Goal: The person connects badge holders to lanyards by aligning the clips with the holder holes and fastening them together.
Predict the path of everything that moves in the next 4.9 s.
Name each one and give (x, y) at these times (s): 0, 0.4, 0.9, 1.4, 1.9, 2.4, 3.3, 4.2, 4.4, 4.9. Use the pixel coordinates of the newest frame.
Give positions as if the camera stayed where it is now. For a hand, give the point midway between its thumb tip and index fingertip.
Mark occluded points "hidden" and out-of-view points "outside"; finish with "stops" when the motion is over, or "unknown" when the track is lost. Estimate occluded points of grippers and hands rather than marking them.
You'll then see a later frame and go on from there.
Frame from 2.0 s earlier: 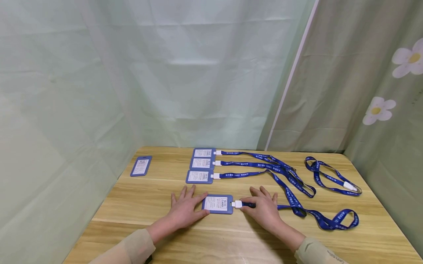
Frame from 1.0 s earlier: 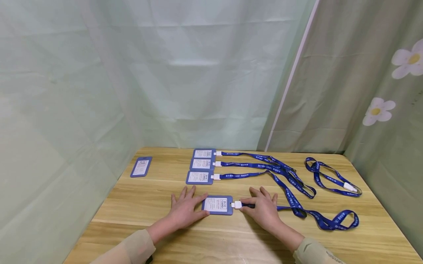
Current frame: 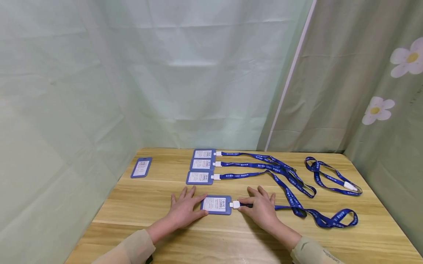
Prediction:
blue badge holder with white card: (216, 204) (215, 204) (210, 204) (199, 202) (196, 198) (202, 199) hidden (201, 193) stops
blue lanyard with white clip: (307, 210) (305, 210) (299, 211) (283, 206) (281, 202) (283, 203) (280, 197) stops
right hand: (232, 206) (230, 206) (239, 206) (261, 203) (272, 201) (278, 207) (278, 207) (278, 205) (279, 205) (301, 191)

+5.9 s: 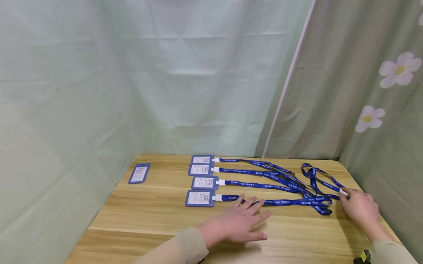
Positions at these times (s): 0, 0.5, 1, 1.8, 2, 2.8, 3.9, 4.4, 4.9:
blue lanyard with white clip: (325, 183) (325, 183) (324, 182) (323, 180) (323, 180) (324, 182) (342, 177) hidden hidden
right hand: (337, 193) (340, 191) (339, 192) (334, 193) (333, 192) (338, 195) (377, 146) unknown

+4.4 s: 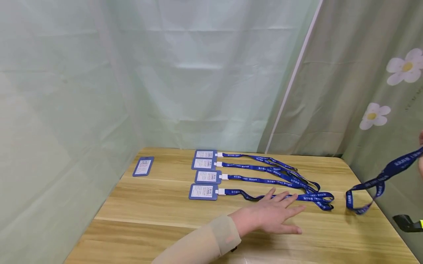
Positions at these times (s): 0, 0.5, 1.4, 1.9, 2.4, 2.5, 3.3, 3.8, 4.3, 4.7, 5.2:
blue badge holder with white card: (143, 166) (143, 166) (143, 166) (143, 166) (143, 166) (143, 166) (143, 166) (145, 166) (145, 166) (147, 170) (153, 173)
left hand: (300, 219) (290, 228) (239, 227) unknown

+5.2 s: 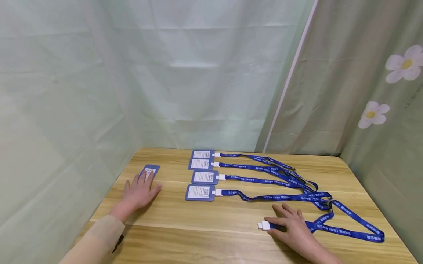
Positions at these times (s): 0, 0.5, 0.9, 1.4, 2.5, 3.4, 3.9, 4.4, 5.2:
blue badge holder with white card: (148, 175) (149, 176) (153, 181) (152, 185) (166, 214) (194, 224) (214, 225) (229, 224) (240, 225)
left hand: (149, 179) (148, 182) (150, 186) (152, 193) (161, 229) (191, 240) (213, 240) (229, 240) (231, 235)

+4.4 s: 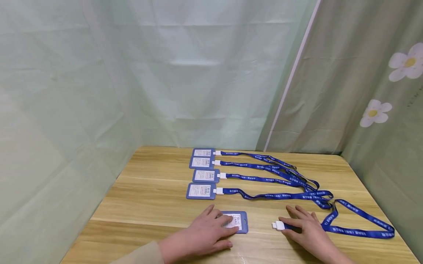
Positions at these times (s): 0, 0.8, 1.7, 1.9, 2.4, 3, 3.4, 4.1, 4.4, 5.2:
blue badge holder with white card: (231, 222) (242, 223) (244, 225) (247, 227) (254, 230) (254, 230) (254, 231) (254, 231) (254, 231) (247, 229)
left hand: (231, 238) (233, 233) (229, 224) (231, 225) (239, 229) unknown

